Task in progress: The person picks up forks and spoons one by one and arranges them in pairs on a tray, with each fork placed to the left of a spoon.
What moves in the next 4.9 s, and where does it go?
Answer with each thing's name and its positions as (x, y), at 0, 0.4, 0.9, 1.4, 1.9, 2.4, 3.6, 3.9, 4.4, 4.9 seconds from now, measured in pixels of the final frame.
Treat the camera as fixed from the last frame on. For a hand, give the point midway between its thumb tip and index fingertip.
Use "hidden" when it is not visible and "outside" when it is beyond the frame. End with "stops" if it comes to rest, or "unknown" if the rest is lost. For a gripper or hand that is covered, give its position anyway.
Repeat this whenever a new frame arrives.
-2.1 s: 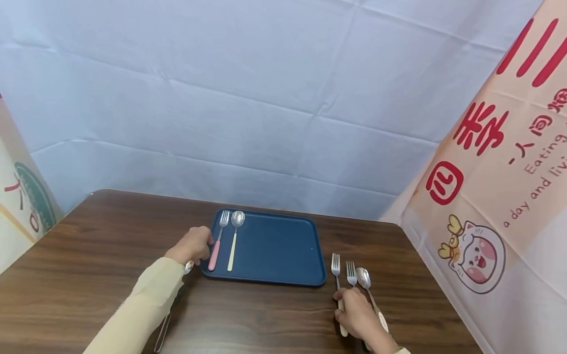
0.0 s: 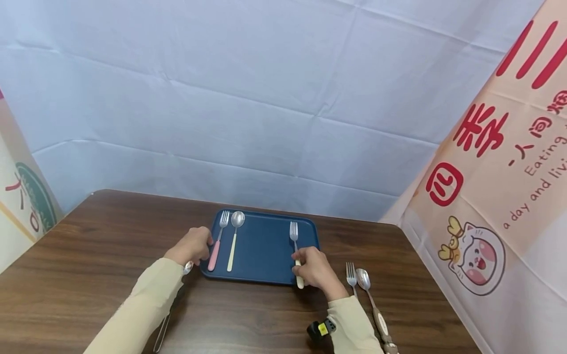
fork with pale yellow handle: (297, 254) (282, 250) (268, 244) (259, 242) stops
right hand: (299, 263) (284, 259) (270, 252) (261, 251) (257, 253) (256, 254) (260, 258) (261, 258) (271, 259) (288, 265)

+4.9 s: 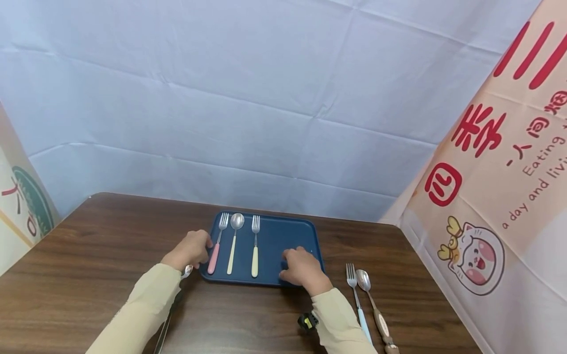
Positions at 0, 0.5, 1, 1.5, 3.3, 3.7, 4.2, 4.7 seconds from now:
spoon with brown bear handle: (376, 311) (376, 311) (376, 311) (376, 311) (375, 309) (376, 309) (382, 303) (383, 302)
right hand: (288, 266) (301, 277) (316, 288) (337, 296) (380, 324) (381, 325) (382, 316) (382, 313)

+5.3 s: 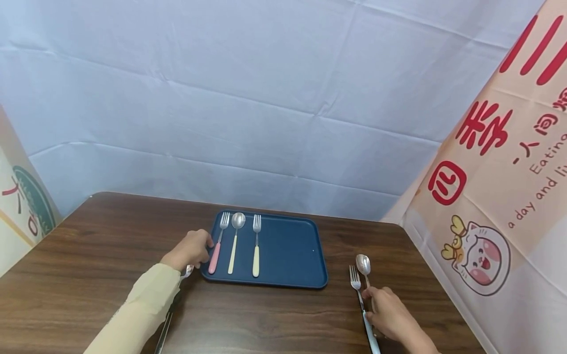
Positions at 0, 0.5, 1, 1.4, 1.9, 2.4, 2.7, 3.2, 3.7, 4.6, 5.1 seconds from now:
spoon with brown bear handle: (370, 294) (349, 282) (331, 272) (318, 262) (308, 260) (291, 254) (284, 253) (275, 251) (272, 247) stops
right hand: (371, 307) (350, 294) (335, 282) (320, 271) (309, 265) (291, 258) (283, 257) (274, 257) stops

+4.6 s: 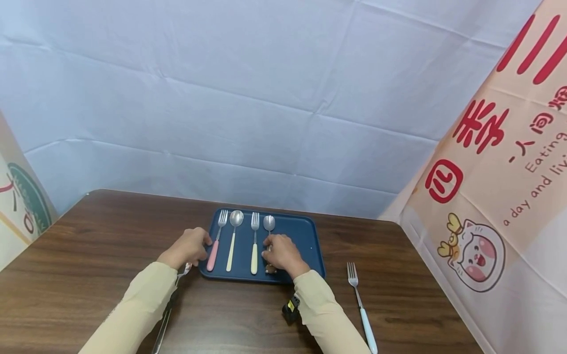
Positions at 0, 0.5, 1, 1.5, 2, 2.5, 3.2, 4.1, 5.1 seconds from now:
right hand: (270, 248) (270, 251) (272, 262) (279, 266) (295, 274) (315, 287) (331, 298) (351, 315) (368, 323)

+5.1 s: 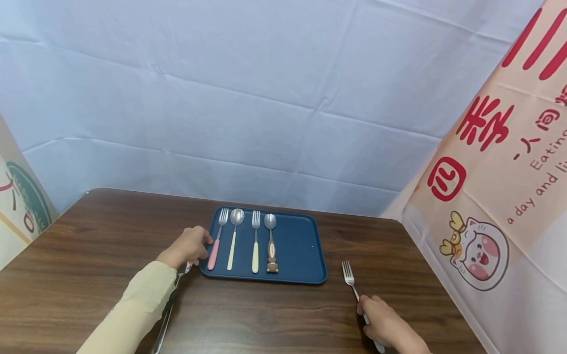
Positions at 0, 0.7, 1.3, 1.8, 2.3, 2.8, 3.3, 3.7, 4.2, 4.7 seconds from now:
fork with light blue handle: (361, 304) (361, 303) (361, 292) (352, 286) (333, 267) (320, 258) (314, 251) (302, 249) (293, 247) (291, 247)
right hand: (370, 322) (368, 317) (365, 307) (357, 300) (338, 281) (324, 270) (316, 263) (305, 259) (296, 258) (294, 258)

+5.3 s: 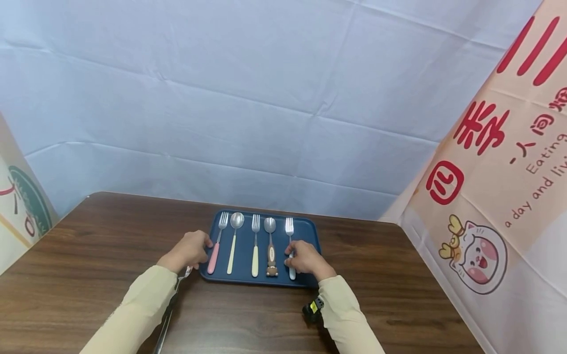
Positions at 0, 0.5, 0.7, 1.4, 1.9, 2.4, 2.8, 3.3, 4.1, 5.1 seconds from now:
long all-steel spoon: (172, 306) (172, 306) (172, 306) (172, 306) (172, 306) (172, 306) (172, 306) (165, 302) (166, 299) (166, 292)
left hand: (216, 252) (217, 252) (216, 252) (207, 260) (194, 269) (182, 288) (180, 298) (172, 296) (172, 295) (175, 291)
right hand: (293, 259) (291, 261) (292, 261) (304, 263) (317, 265) (328, 271) (333, 281) stops

